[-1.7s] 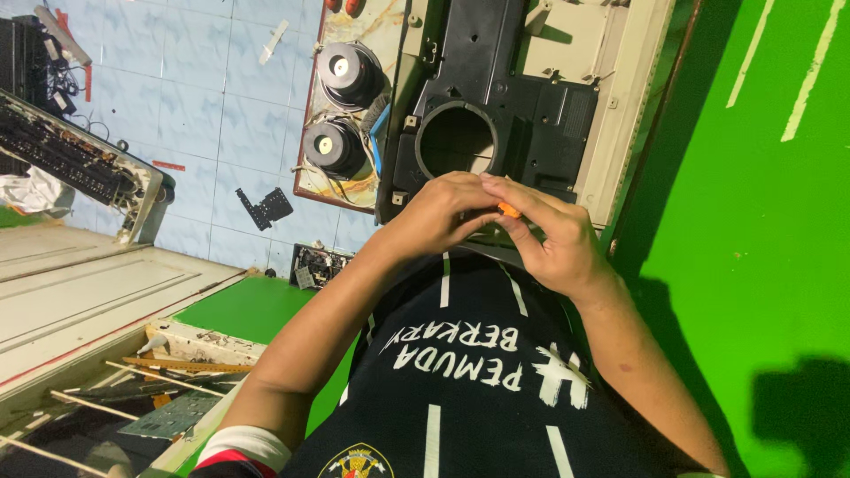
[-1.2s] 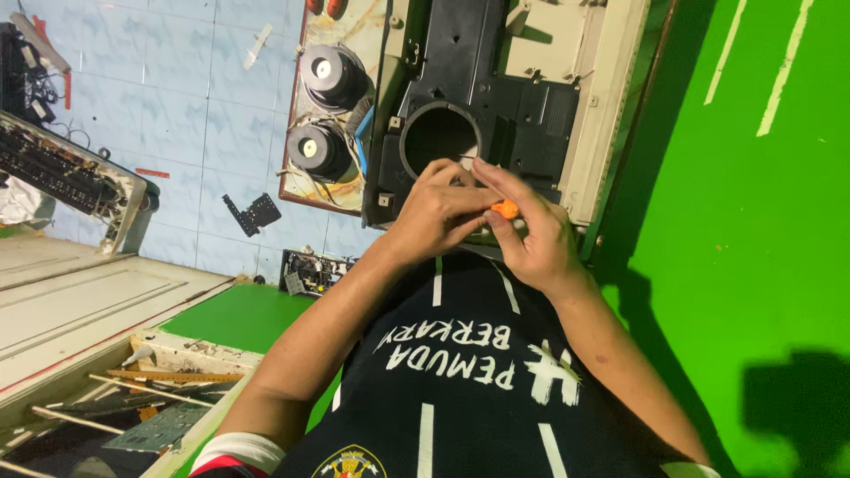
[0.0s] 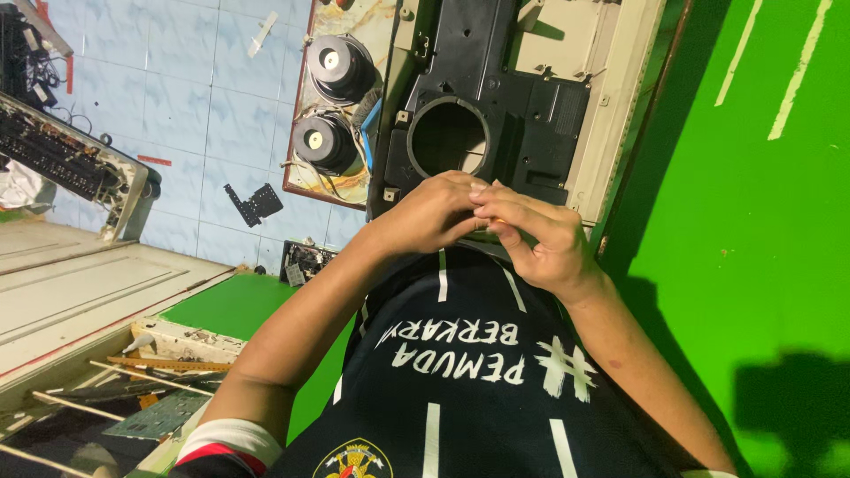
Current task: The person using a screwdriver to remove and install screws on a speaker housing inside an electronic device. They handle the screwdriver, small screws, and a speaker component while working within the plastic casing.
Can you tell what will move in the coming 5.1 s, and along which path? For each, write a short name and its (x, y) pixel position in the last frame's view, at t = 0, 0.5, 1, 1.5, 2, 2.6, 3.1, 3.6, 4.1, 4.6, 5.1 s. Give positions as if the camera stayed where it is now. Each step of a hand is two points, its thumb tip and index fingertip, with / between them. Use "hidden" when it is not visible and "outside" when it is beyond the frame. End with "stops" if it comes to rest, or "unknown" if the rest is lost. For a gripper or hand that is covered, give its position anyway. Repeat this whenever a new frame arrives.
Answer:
orange and black screwdriver: (498, 216) (494, 211) (504, 211) (498, 211) (487, 214) (506, 210) (512, 212) (507, 210) (504, 208) (510, 207) (511, 205)
left hand: (484, 229)/(494, 212) (485, 220)/(491, 197) (491, 224)/(495, 199) (488, 224)/(496, 202) (483, 222)/(489, 201) (487, 219)/(497, 196) (495, 224)/(506, 198) (496, 225)/(505, 202) (494, 225)/(503, 198) (498, 219)/(510, 196) (499, 218)/(516, 191)
right hand: (484, 224)/(479, 209) (480, 215)/(494, 189) (492, 215)/(496, 183) (488, 221)/(488, 188) (491, 227)/(487, 194) (490, 220)/(498, 190) (497, 220)/(497, 192) (498, 231)/(502, 185) (489, 222)/(506, 182) (498, 224)/(508, 176) (502, 215)/(515, 172)

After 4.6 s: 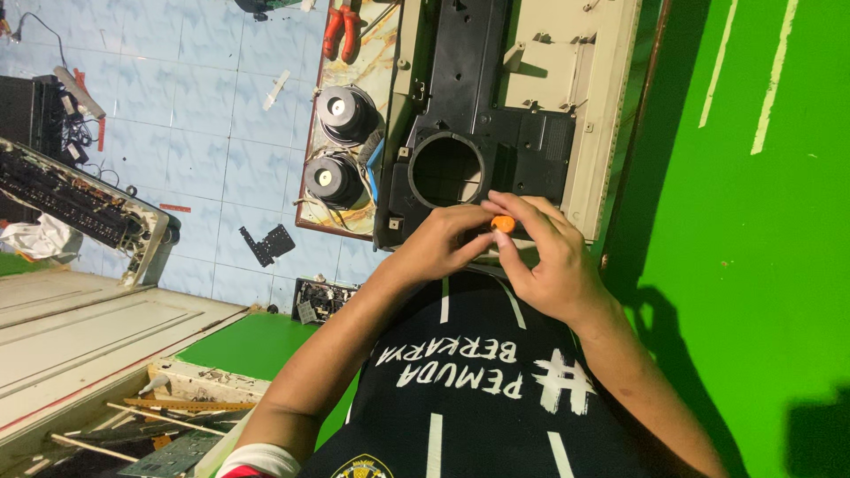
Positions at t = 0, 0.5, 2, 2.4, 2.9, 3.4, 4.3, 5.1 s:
orange and black screwdriver: (502, 224) (503, 223) (566, 177) (605, 122) (328, 160) (139, 214) outside outside
left hand: (494, 238)/(503, 216) (494, 237)/(508, 211) (479, 249)/(481, 227) (475, 253)/(476, 238) (364, 204)/(377, 215) (156, 231)/(192, 241) outside outside
right hand: (491, 239)/(495, 195) (494, 232)/(502, 191) (520, 206)/(517, 203) (505, 197)/(497, 192) (394, 252)/(393, 254) (150, 261)/(149, 242) outside outside

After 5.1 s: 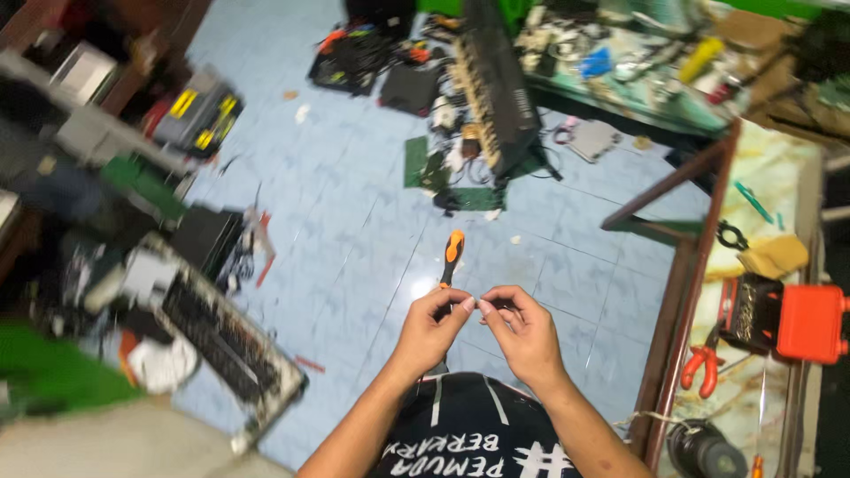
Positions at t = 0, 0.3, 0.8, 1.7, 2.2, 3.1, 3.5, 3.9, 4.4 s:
orange and black screwdriver: (449, 270) (528, 221) (734, 202) outside (781, 336) (571, 474) outside outside outside
left hand: (474, 306)/(477, 305) (536, 260)/(541, 257) (729, 241)/(728, 241) outside outside outside outside outside outside
right hand: (485, 309)/(485, 300) (547, 265)/(548, 252) (729, 250)/(739, 244) (780, 273)/(782, 274) (799, 305)/(810, 314) outside outside outside outside

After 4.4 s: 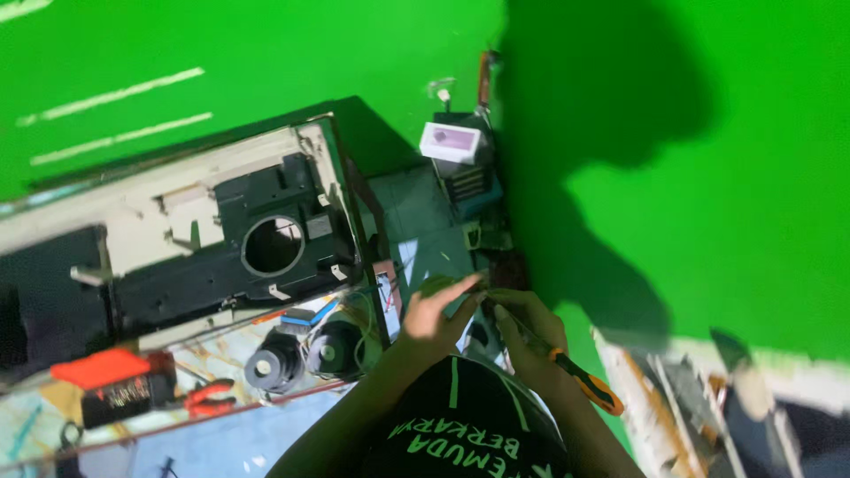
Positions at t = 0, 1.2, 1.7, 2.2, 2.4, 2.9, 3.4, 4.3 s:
orange and black screwdriver: (567, 365) (378, 99) (308, 89) (312, 103) (314, 105) (316, 109) (314, 112) (276, 132)
left hand: (478, 301)/(474, 276) (311, 175)/(290, 148) (309, 174)/(273, 172) (316, 185)/(305, 188) (313, 185)/(303, 187) (315, 187)/(302, 188) (315, 187)/(303, 188) (258, 114)/(233, 112)
right hand: (501, 312)/(497, 295) (322, 154)/(314, 152) (286, 147)/(282, 149) (305, 152)/(301, 156) (307, 152)/(302, 156) (308, 155)/(303, 159) (308, 158)/(305, 161) (307, 166)/(302, 175)

